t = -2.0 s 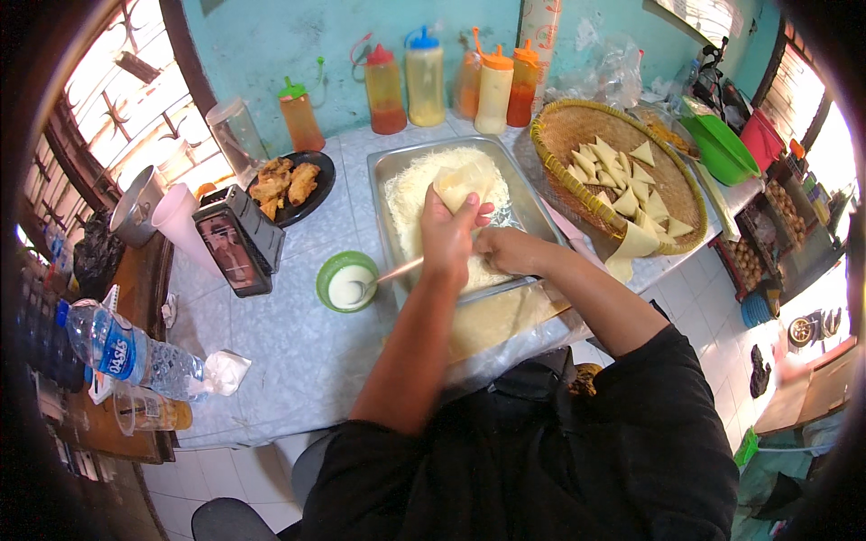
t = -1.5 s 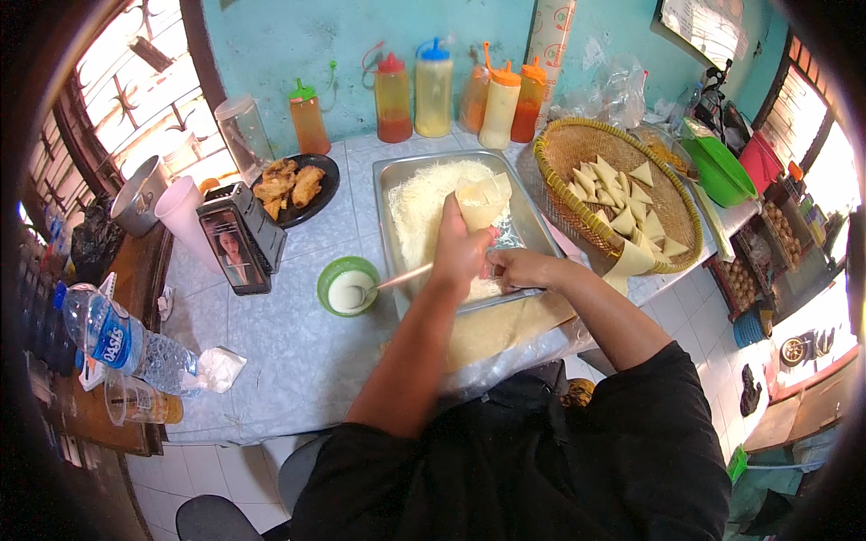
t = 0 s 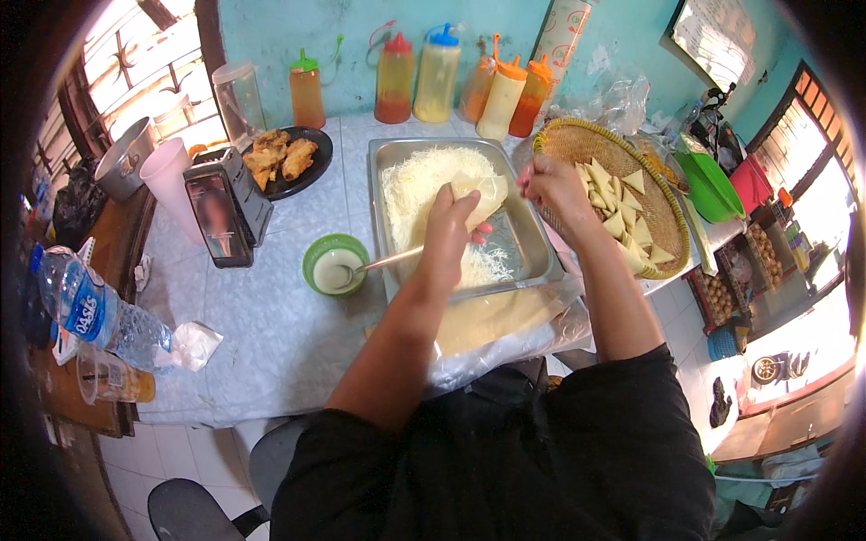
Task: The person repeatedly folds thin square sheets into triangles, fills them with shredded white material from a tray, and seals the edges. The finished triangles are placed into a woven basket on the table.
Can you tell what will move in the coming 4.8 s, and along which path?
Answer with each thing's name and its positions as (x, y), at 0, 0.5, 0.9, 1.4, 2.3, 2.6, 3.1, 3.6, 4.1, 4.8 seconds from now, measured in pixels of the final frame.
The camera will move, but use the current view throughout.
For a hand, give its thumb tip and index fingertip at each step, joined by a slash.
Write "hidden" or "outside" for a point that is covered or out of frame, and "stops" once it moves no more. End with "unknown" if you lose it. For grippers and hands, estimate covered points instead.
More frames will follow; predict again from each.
folded pastry wrapper cone: (480, 196) (479, 187) (482, 190) (489, 208) (485, 194) (492, 201) (493, 205) (501, 210) (499, 199) (503, 194)
left hand: (482, 196)/(480, 190) (492, 207)/(482, 184) (487, 214)/(474, 180) (502, 224)/(494, 196) (489, 219)/(477, 185) (495, 228)/(491, 196) (505, 213)/(504, 204) (511, 204)/(514, 205) (506, 194)/(516, 191) (509, 194)/(512, 191)
right hand: (523, 195)/(513, 185) (497, 279)/(483, 264) (535, 205)/(528, 186) (500, 183)/(492, 176) (539, 211)/(537, 201) (519, 184)/(511, 180) (508, 191)/(499, 183) (512, 180)/(496, 164) (506, 187)/(489, 160) (518, 172)/(512, 160)

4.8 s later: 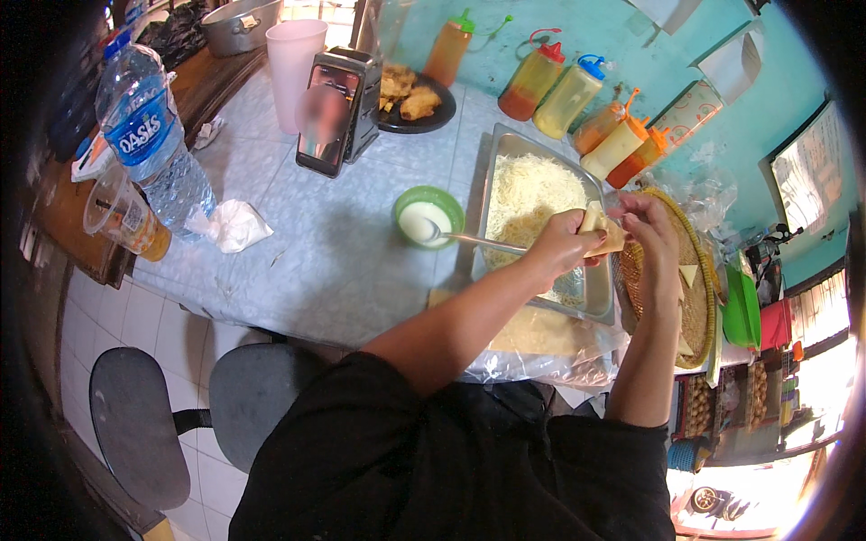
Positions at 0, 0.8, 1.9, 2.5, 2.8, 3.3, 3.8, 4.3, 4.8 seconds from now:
folded pastry wrapper cone: (601, 230) (618, 241) (622, 268) (623, 279) (628, 288) (620, 237) (593, 267) (588, 267) (580, 255)
left hand: (608, 234)/(608, 232) (616, 247)/(619, 237) (600, 233)/(612, 240) (591, 221)/(609, 249) (609, 216)/(611, 249) (595, 208)/(608, 236) (600, 248)/(585, 257) (598, 239)/(604, 262) (591, 225)/(595, 238)
right hand: (631, 220)/(627, 206) (632, 264)/(613, 219) (609, 267)/(621, 235) (589, 297)/(599, 257) (597, 290)/(611, 255) (636, 247)/(609, 239) (609, 261)/(583, 253) (599, 268)/(574, 268) (593, 268)/(577, 273)

